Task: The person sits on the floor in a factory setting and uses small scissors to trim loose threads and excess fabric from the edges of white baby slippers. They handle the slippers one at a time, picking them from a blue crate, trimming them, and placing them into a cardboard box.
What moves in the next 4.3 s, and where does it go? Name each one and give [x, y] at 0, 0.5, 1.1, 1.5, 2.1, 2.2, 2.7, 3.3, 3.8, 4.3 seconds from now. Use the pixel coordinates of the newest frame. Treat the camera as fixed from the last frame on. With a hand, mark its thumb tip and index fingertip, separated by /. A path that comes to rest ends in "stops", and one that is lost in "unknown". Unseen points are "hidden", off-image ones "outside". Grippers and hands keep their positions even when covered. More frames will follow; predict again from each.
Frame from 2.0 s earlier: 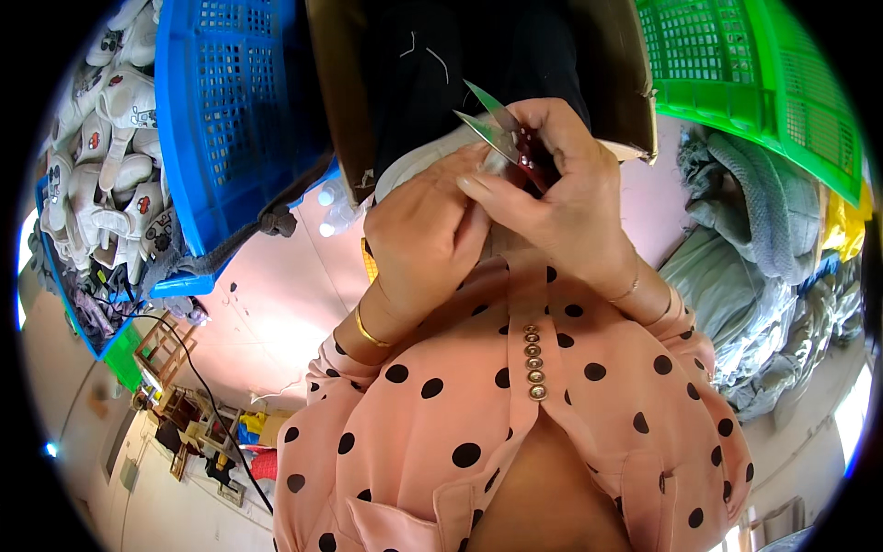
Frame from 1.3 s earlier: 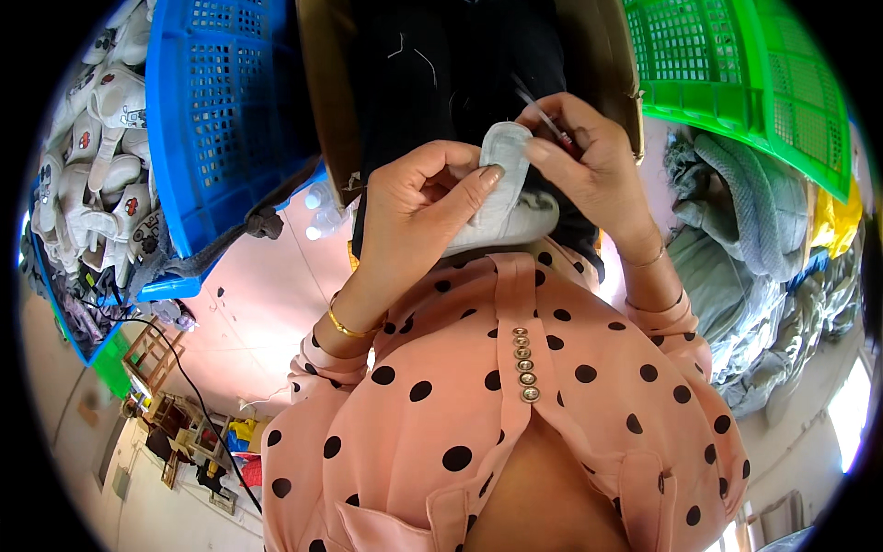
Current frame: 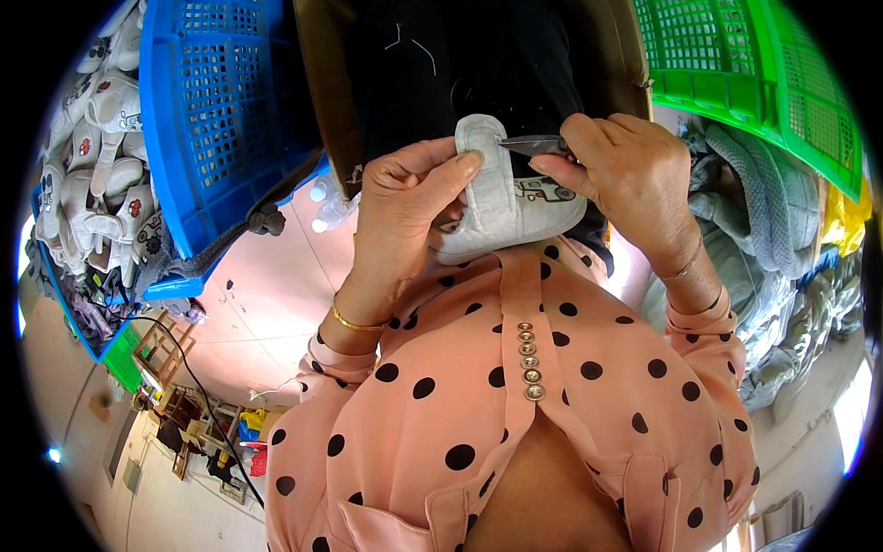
white baby shoe with tractor print: [505, 211] [497, 203] [505, 210] [510, 217] [500, 212] [499, 208] [495, 208] [498, 211] [502, 213] [475, 204]
small red-handled thread snips: [546, 145] [554, 146] [550, 150] [570, 73] [599, 71] [555, 134] [541, 155] [541, 155] [543, 155] [523, 157]
left hand: [473, 158]/[480, 144] [471, 156]/[480, 146] [478, 159]/[484, 145] [490, 182]/[495, 170] [477, 174]/[480, 172] [476, 173]/[479, 170] [470, 174]/[477, 162] [470, 176]/[477, 156] [472, 172]/[480, 154] [447, 144]/[457, 147]
right hand: [539, 164]/[587, 156] [538, 170]/[585, 155] [541, 169]/[585, 158] [553, 98]/[575, 73] [559, 82]/[573, 69] [522, 131]/[542, 109] [531, 178]/[570, 156] [534, 175]/[577, 159] [534, 172]/[572, 154] [504, 155]/[510, 143]

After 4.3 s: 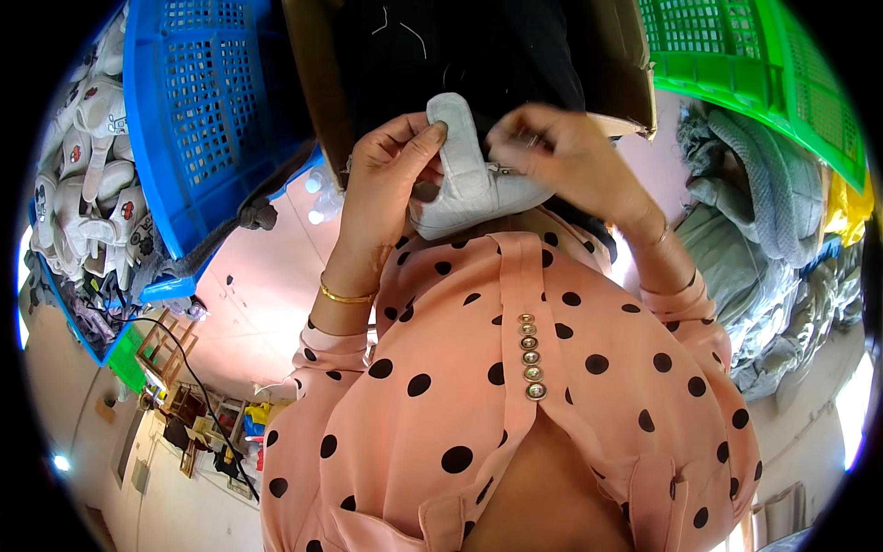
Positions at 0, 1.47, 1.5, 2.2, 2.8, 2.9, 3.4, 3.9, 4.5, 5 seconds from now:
white baby shoe with tractor print: [472, 190] [467, 110] [470, 109] [509, 155] [505, 165] [507, 165] [498, 168] [495, 204] [495, 197] [492, 197]
small red-handled thread snips: [521, 141] [599, 81] [593, 79] [575, 108] [576, 121] [591, 123] [548, 189] [551, 164] [543, 195] [527, 189]
left hand: [441, 129]/[451, 131] [472, 176]/[481, 174] [474, 179]/[484, 178] [477, 193]/[492, 167] [478, 174]/[474, 150] [462, 187]/[454, 163] [467, 200]/[468, 187] [484, 212]/[491, 200] [471, 199]/[479, 196] [471, 198]/[480, 193]
right hand: [501, 139]/[508, 126] [581, 87]/[570, 78] [577, 86]/[568, 75] [538, 133]/[533, 96] [545, 147]/[531, 115] [559, 143]/[544, 109] [526, 189]/[507, 164] [515, 196]/[507, 193] [525, 220]/[564, 191] [516, 206]/[560, 193]

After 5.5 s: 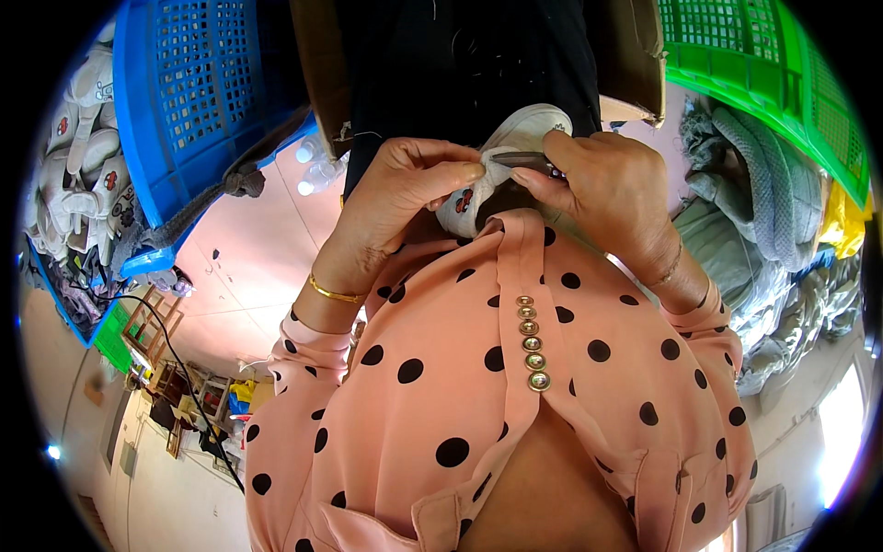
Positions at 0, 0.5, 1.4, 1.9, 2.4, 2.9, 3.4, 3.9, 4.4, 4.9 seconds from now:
white baby shoe with tractor print: [497, 168] [495, 170] [485, 169] [485, 166] [484, 160] [482, 172] [482, 160] [458, 169] [453, 171] [469, 160]
small red-handled thread snips: [535, 161] [531, 163] [524, 129] [513, 103] [506, 99] [509, 131] [499, 117] [488, 129] [487, 127] [524, 137]
left hand: [478, 170]/[486, 164] [477, 169]/[483, 162] [463, 151]/[474, 140] [454, 133]/[464, 122] [442, 107]/[444, 108] [475, 134]/[483, 141] [474, 128]/[486, 133] [461, 140]/[471, 141] [451, 138]/[461, 138] [445, 137]/[458, 141]
right hand: [523, 179]/[564, 169] [524, 178]/[563, 168] [509, 136]/[511, 115] [502, 123]/[501, 116] [492, 119]/[501, 115] [502, 146]/[508, 127] [491, 137]/[499, 115] [478, 151]/[483, 117] [473, 145]/[474, 117] [506, 148]/[532, 125]

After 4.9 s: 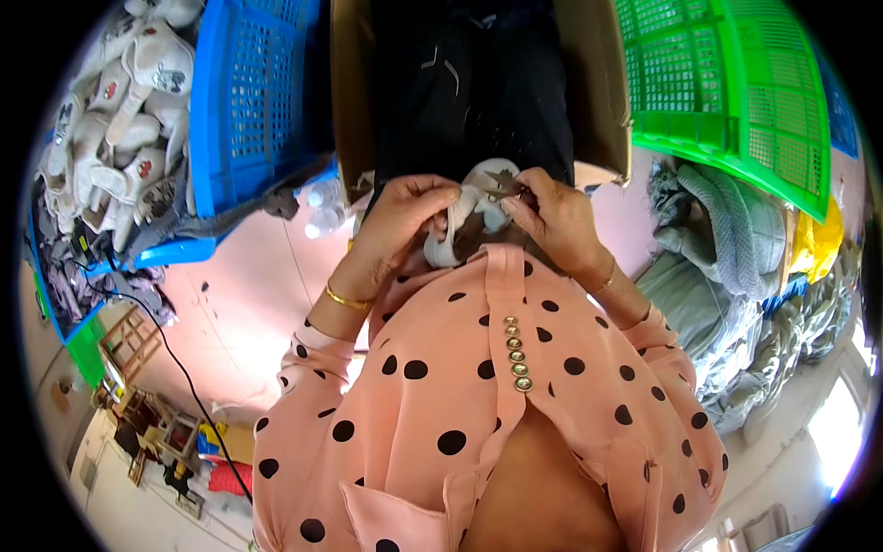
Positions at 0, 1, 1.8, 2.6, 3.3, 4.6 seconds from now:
white baby shoe with tractor print: [473, 207] [469, 210] [470, 212] [471, 214] [470, 213] [453, 226]
small red-handled thread snips: [516, 190] [498, 190] [504, 189] [496, 184] [500, 186] [474, 189]
left hand: [456, 188]/[464, 192] [454, 191]/[464, 191] [452, 188]/[462, 189] [451, 188]/[461, 189] [454, 188]/[463, 189] [456, 208]/[466, 195]
right hand: [502, 198]/[522, 181] [487, 204]/[511, 187] [495, 205]/[522, 188] [496, 200]/[522, 178] [498, 202]/[522, 179] [475, 200]/[481, 182]

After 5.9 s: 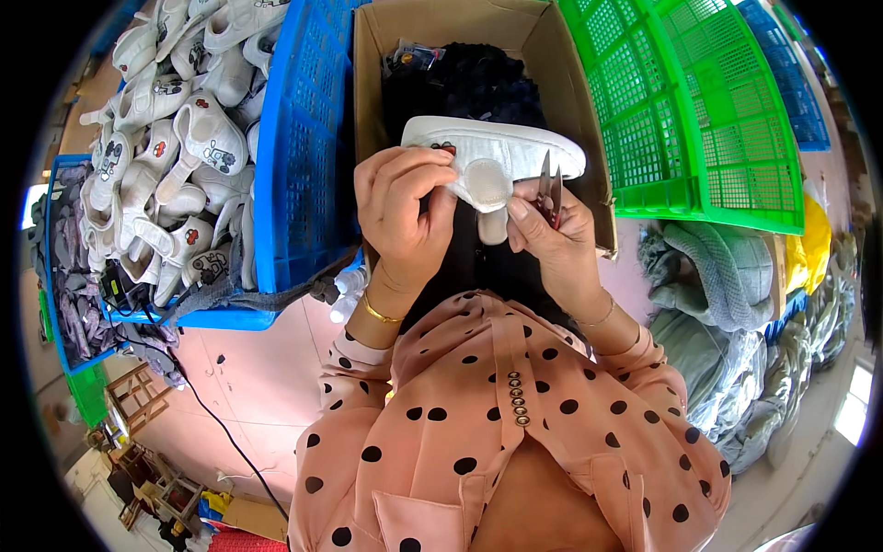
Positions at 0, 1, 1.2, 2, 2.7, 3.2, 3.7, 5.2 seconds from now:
white baby shoe with tractor print: [490, 163] [502, 210] [501, 211] [491, 289] [499, 284] [508, 289] [510, 291] [495, 289]
small red-handled thread snips: [549, 197] [566, 178] [574, 185] [518, 252] [518, 257] [525, 259] [527, 261] [535, 251]
left hand: [447, 175]/[450, 173] [462, 209]/[476, 168] [462, 208]/[478, 163] [480, 256]/[480, 251] [487, 283]/[483, 273] [498, 276]/[494, 272] [502, 279]/[496, 273] [495, 260]/[501, 254]
right hand: [512, 204]/[509, 200] [535, 185]/[540, 200] [539, 192]/[543, 206] [509, 262]/[524, 240] [515, 267]/[525, 261] [521, 268]/[526, 262] [523, 271]/[531, 259] [554, 259]/[564, 253]

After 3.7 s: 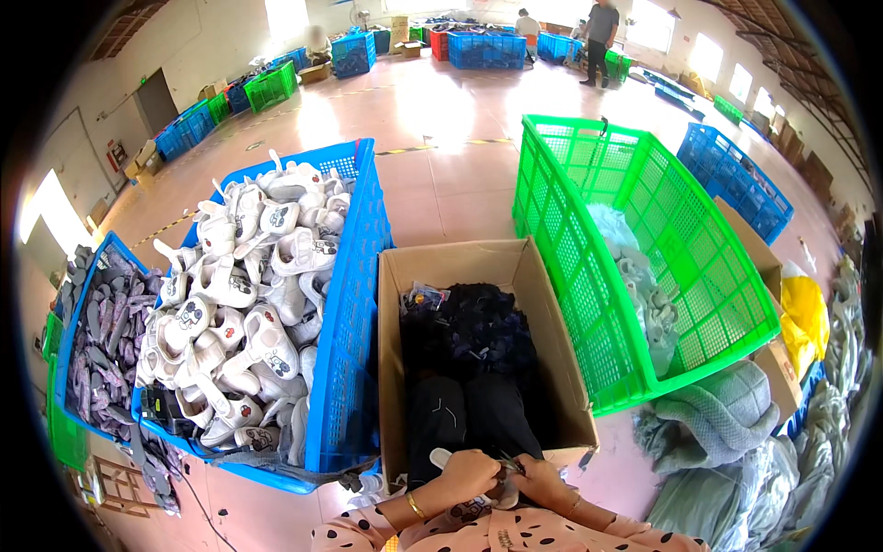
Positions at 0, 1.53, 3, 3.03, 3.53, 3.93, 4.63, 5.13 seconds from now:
white baby shoe with tractor print: [499, 489] [485, 487] [489, 487] [490, 486] [500, 464] [495, 460] [501, 457] [502, 464]
small red-handled thread snips: [513, 465] [516, 456] [528, 460] [531, 465] [533, 457] [523, 472] [532, 463] [539, 457]
left hand: [492, 480]/[487, 476] [484, 466]/[489, 461] [477, 461]/[479, 459] [477, 458]/[478, 456] [441, 417]/[439, 408] [499, 488]/[501, 482] [504, 484]/[503, 481] [501, 499]/[506, 493]
right hand: [509, 473]/[517, 463] [532, 460]/[539, 454] [513, 478]/[536, 465] [512, 479]/[533, 470] [521, 467]/[530, 461] [515, 477]/[526, 465] [522, 470]/[525, 452] [527, 468]/[530, 460]

